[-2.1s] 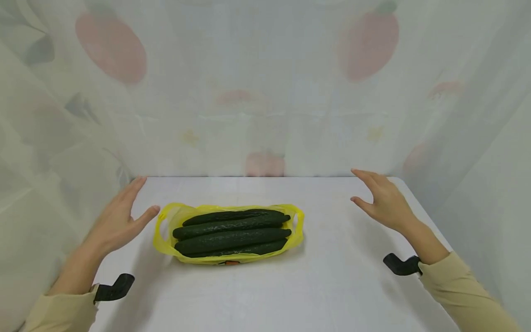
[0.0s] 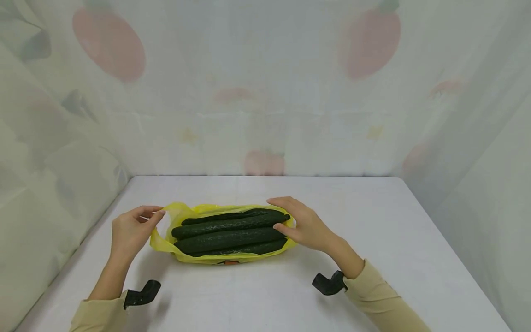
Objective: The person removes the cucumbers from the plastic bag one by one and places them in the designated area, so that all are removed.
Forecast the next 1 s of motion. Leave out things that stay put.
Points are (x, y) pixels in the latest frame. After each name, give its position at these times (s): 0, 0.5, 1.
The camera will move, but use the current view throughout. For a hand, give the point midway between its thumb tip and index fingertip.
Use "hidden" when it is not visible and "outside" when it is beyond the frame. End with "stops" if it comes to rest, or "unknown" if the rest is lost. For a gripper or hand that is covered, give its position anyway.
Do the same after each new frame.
right hand: (265, 216) (253, 225) (245, 232)

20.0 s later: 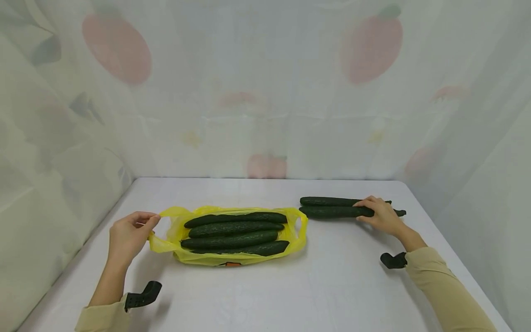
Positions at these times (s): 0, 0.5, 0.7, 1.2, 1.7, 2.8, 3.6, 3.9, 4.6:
right hand: (351, 214) (352, 212) (352, 212) (353, 213) (355, 211) (346, 199) (328, 191) (312, 193) (280, 203)

